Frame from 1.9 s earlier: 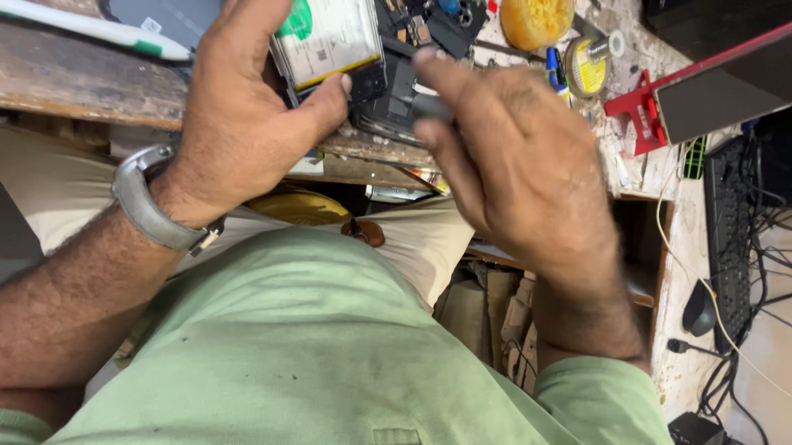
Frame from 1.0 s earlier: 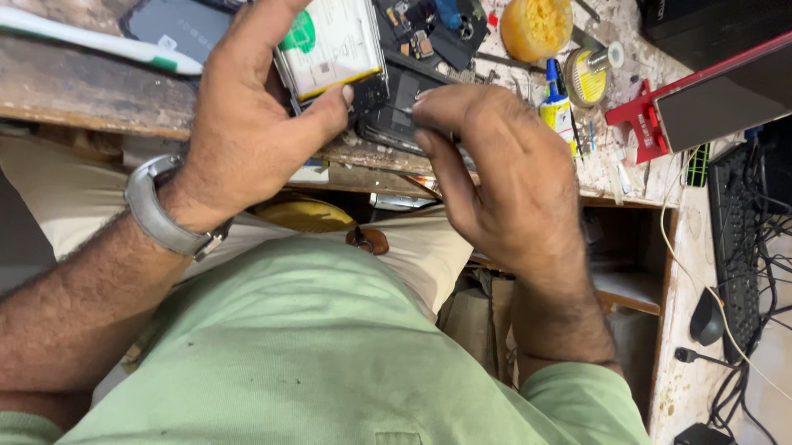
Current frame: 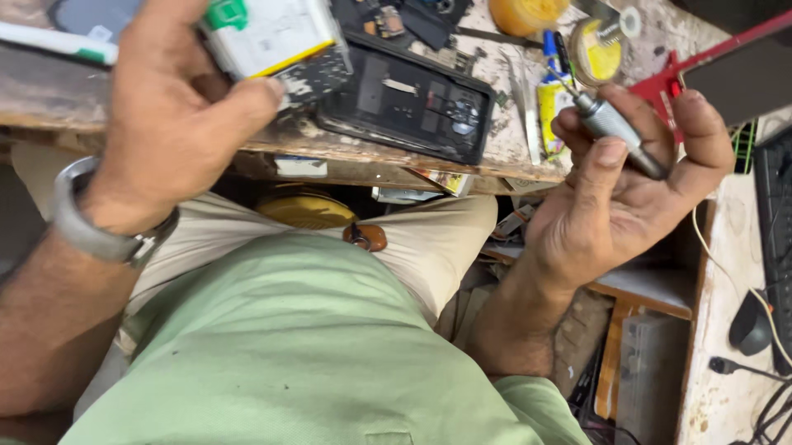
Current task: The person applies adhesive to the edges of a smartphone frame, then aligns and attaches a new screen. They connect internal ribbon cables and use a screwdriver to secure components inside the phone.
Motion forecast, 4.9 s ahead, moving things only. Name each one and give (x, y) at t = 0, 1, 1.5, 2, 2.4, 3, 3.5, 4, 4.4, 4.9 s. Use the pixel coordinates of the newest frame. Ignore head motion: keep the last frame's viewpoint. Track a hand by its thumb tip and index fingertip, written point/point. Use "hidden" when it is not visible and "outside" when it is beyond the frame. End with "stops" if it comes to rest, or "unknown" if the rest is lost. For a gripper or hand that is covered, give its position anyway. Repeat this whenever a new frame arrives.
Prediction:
opened Vivo smartphone with exposed battery: (262, 15) (278, 12) (247, 27) outside outside (233, 17) (303, 104) (314, 116) (305, 112) (301, 108)
silver precision screwdriver: (609, 125) (524, 145) (615, 156) (614, 162) (560, 155) (428, 143) (431, 121) (417, 115) (413, 110) (408, 98)
left hand: (275, 84)/outside (279, 109)/outside (253, 116)/outside (215, 121)/outside (210, 129)/outside (209, 172)/outside (240, 222)/(311, 88) (253, 231)/(327, 101) (247, 231)/(315, 89) (248, 231)/(311, 86)
right hand: (618, 143)/(683, 120) (535, 158)/(606, 125) (649, 170)/(722, 137) (672, 158)/(689, 111) (613, 138)/(629, 101) (363, 135)/(387, 79) (375, 102)/(390, 54) (359, 98)/(374, 62) (357, 98)/(371, 61) (366, 93)/(370, 46)

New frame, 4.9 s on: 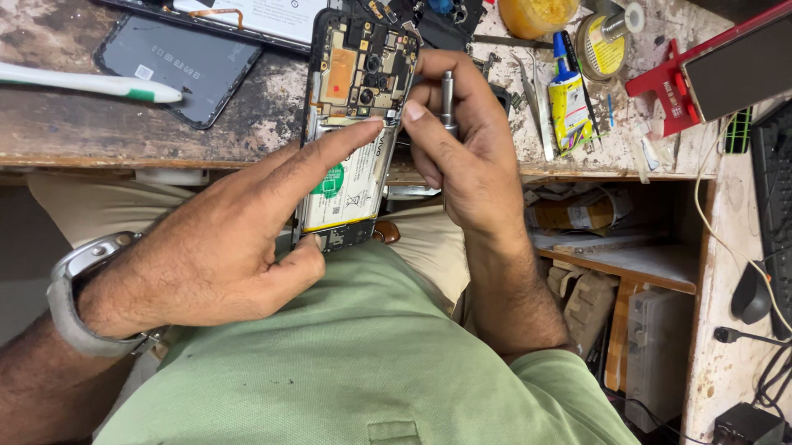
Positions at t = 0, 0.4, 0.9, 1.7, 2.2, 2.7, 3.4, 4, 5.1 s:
opened Vivo smartphone with exposed battery: (354, 131) (352, 133) (352, 135) (354, 144) (350, 140) (348, 152) (346, 144) (287, 29) (276, 44)
silver precision screwdriver: (447, 114) (442, 120) (436, 122) (432, 128) (448, 126) (436, 126) (458, 135) (575, 136) (564, 135)
left hand: (312, 246)/(370, 114) (316, 246)/(369, 115) (315, 250)/(367, 118) (324, 259)/(373, 128) (316, 259)/(367, 127) (321, 260)/(365, 135) (310, 252)/(355, 127) (286, 118)/outside (280, 112)/(238, 14)
right hand: (409, 112)/(409, 68) (395, 114)/(405, 69) (393, 118)/(401, 71) (388, 118)/(403, 84) (406, 121)/(415, 79) (387, 131)/(401, 89) (403, 130)/(419, 81) (518, 117)/(533, 107) (522, 118)/(530, 105)

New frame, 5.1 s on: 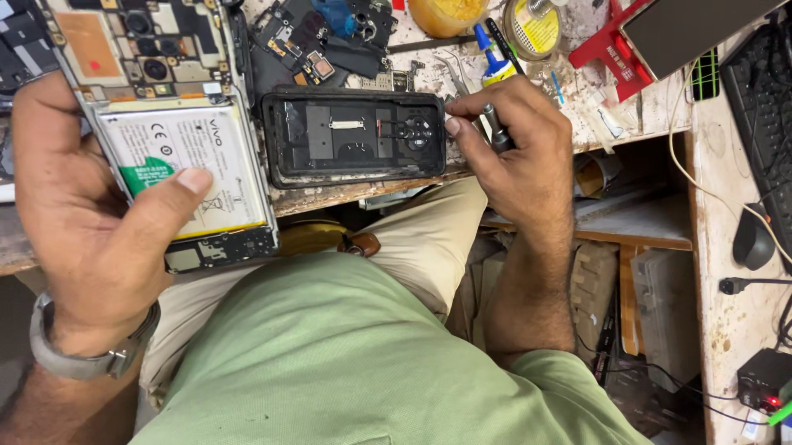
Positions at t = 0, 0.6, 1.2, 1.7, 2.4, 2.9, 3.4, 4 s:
opened Vivo smartphone with exposed battery: (167, 114) (149, 115) (174, 121) (193, 129) (247, 180) (261, 184) stops
silver precision screwdriver: (497, 131) (478, 131) (390, 123) (376, 118) (449, 111) (430, 116) (407, 119) (394, 121)
small silver metal bracket: (348, 124) (348, 124) (348, 124) (345, 120) (379, 95) (363, 105) (328, 128) (317, 121)
left hand: (190, 178)/(117, 96) (164, 160)/(101, 93) (184, 160)/(125, 89) (199, 150)/(154, 93) (250, 198)/(228, 132) (262, 199)/(242, 143) stops
right hand: (453, 121)/(457, 107) (431, 119)/(437, 105) (360, 127)/(365, 111) (363, 124)/(372, 107) (388, 115)/(397, 85) (369, 118)/(372, 81) (340, 125)/(348, 105) (324, 125)/(328, 105)

